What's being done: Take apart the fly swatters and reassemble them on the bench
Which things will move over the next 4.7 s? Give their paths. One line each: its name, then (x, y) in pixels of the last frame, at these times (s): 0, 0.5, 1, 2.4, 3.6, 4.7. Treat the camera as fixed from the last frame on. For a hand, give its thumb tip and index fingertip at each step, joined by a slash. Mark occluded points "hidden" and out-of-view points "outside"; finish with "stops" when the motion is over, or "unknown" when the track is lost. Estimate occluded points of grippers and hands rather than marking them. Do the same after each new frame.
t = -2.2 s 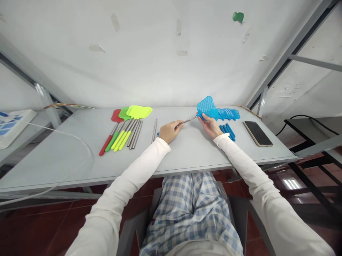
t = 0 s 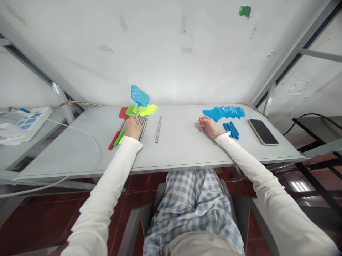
blue fly swatter: (137, 112) hidden hidden (149, 122) stops
metal rod: (159, 129) (159, 129) (159, 129) (182, 127) (181, 117) (182, 115)
blue handle grip: (226, 128) (226, 128) (226, 128) hidden (199, 123) (202, 121)
right hand: (200, 121)/(200, 118) (200, 120)/(200, 119) (199, 121)/(199, 119) (220, 117)/(221, 117) (199, 122)/(196, 124) (198, 120)/(195, 119)

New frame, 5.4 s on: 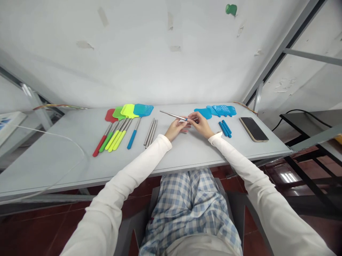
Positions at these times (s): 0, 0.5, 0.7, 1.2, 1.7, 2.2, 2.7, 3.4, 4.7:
metal rod: (174, 116) (174, 105) (186, 112) (186, 117) (184, 116) (183, 116) (184, 115) (184, 117) (183, 121)
blue handle grip: (193, 121) (173, 130) (172, 123) (157, 126) (156, 125) (155, 126) (156, 128) (155, 131) (152, 130)
blue swatter head: (203, 112) (202, 114) (200, 115) (198, 108) (206, 104) (202, 105) (203, 105) (204, 104) (203, 114)
left hand: (187, 121)/(187, 119) (178, 119)/(177, 120) (181, 120)/(180, 123) (180, 121)/(179, 121) (178, 120)/(178, 119) (177, 120)/(177, 118) (177, 120)/(177, 119) (178, 121)/(178, 120) (179, 123)/(178, 123)
right hand: (188, 119)/(189, 117) (196, 121)/(202, 113) (195, 122)/(204, 114) (205, 110)/(203, 112) (201, 112)/(205, 112) (199, 113)/(202, 111) (199, 112)/(202, 111) (197, 114)/(201, 114) (205, 106)/(206, 108)

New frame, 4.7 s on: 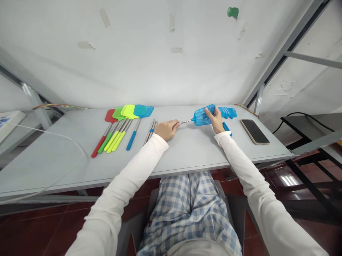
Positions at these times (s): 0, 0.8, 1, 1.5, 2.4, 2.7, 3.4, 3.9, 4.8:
metal rod: (183, 122) (137, 123) (140, 123) (145, 125) stops
blue handle grip: (152, 131) (133, 142) (128, 145) (136, 140) stops
blue swatter head: (204, 116) (143, 111) (146, 111) (152, 111) stops
metal rod: (153, 133) (153, 133) (153, 133) (153, 133) (174, 131) (183, 124) (178, 119) stops
blue handle grip: (223, 128) (223, 128) (223, 128) (218, 131) (210, 135) (198, 130) (198, 125) stops
left hand: (179, 124)/(178, 124) (138, 134)/(129, 123) (144, 131)/(135, 123) (155, 132)/(153, 130) (176, 130)/(175, 128) (182, 118)/(181, 118) (177, 117)/(172, 117) (174, 116)/(171, 116) (188, 121)/(184, 120)
right hand: (206, 108)/(207, 110) (205, 116)/(203, 109) (204, 117)/(201, 113) (213, 118)/(214, 118) (202, 126)/(200, 125) (195, 133)/(196, 126) (194, 127)/(194, 126) (194, 126)/(195, 124) (190, 125)/(192, 124)

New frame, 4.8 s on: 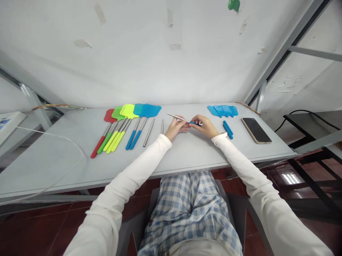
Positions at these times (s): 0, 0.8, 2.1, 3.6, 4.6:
metal rod: (179, 119) (175, 109) (190, 117) (187, 117) (168, 110)
blue handle grip: (196, 124) (180, 127) (158, 131) (156, 132) hidden
blue swatter head: (215, 110) (213, 111) (207, 105) (206, 104) (182, 86)
left hand: (187, 121)/(183, 120) (179, 112)/(182, 115) (183, 121)/(182, 121) (181, 121)/(180, 121) (165, 116)/(167, 115)
right hand: (189, 125)/(192, 124) (206, 117)/(210, 114) (207, 108)/(208, 109) (203, 111)/(203, 105) (197, 115)/(199, 114)

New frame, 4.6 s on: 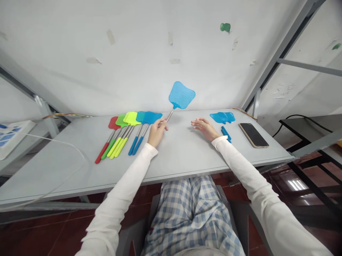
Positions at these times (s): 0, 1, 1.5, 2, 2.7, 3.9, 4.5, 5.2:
metal rod: (169, 117) (149, 126) (152, 129) stops
blue swatter head: (182, 95) (154, 113) (158, 115) stops
metal rod: (160, 132) (160, 132) (160, 132) (160, 132) (162, 132) (208, 139) (189, 131) (177, 123)
blue handle grip: (224, 134) (224, 134) (224, 134) (224, 134) hidden hidden hidden (199, 129)
left hand: (166, 122)/(168, 121) (148, 133)/(148, 129) (152, 134)/(152, 130) (152, 137)/(152, 129) (160, 139)/(159, 138) (211, 143)/(207, 134) (188, 137)/(189, 131) (180, 124)/(180, 122)
right hand: (196, 121)/(198, 120) (197, 123)/(197, 123) (196, 124)/(196, 124) (196, 125)/(196, 124) (215, 122)/(214, 120) (217, 127)/(218, 126) (215, 128)/(214, 127) (198, 131)/(199, 130)

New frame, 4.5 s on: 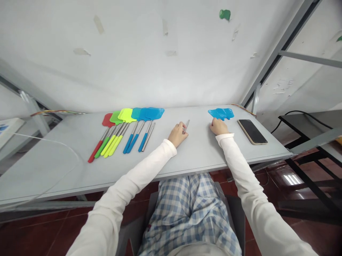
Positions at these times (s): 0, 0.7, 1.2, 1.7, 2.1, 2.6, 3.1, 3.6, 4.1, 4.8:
metal rod: (185, 128) (172, 120) (171, 120) (172, 126) (170, 122) (163, 112) (188, 128) (184, 126) (185, 121) (183, 119)
blue handle grip: hidden (196, 126) (194, 125) (191, 128) (189, 125) (175, 129) (177, 132) (160, 128) (157, 131) (156, 133)
blue swatter head: (217, 113) (217, 113) (217, 113) (217, 113) (217, 113) (216, 113) (207, 119) (203, 115) (202, 107) (204, 106)
left hand: (185, 134)/(187, 128) (177, 121)/(176, 119) (176, 122)/(175, 119) (186, 129)/(186, 125) (184, 124)/(184, 122) (171, 113)/(173, 118) (185, 131)/(183, 131) (183, 128)/(182, 125) (180, 125)/(180, 123) (178, 124)/(179, 123)
right hand: (213, 125)/(213, 124) (195, 128)/(197, 127) (191, 127)/(192, 125) (187, 128)/(189, 128) (194, 120)/(192, 123) (208, 119)/(213, 118) (201, 123)/(207, 118) (211, 111)/(208, 109) (202, 113)/(205, 112) (201, 114)/(204, 112)

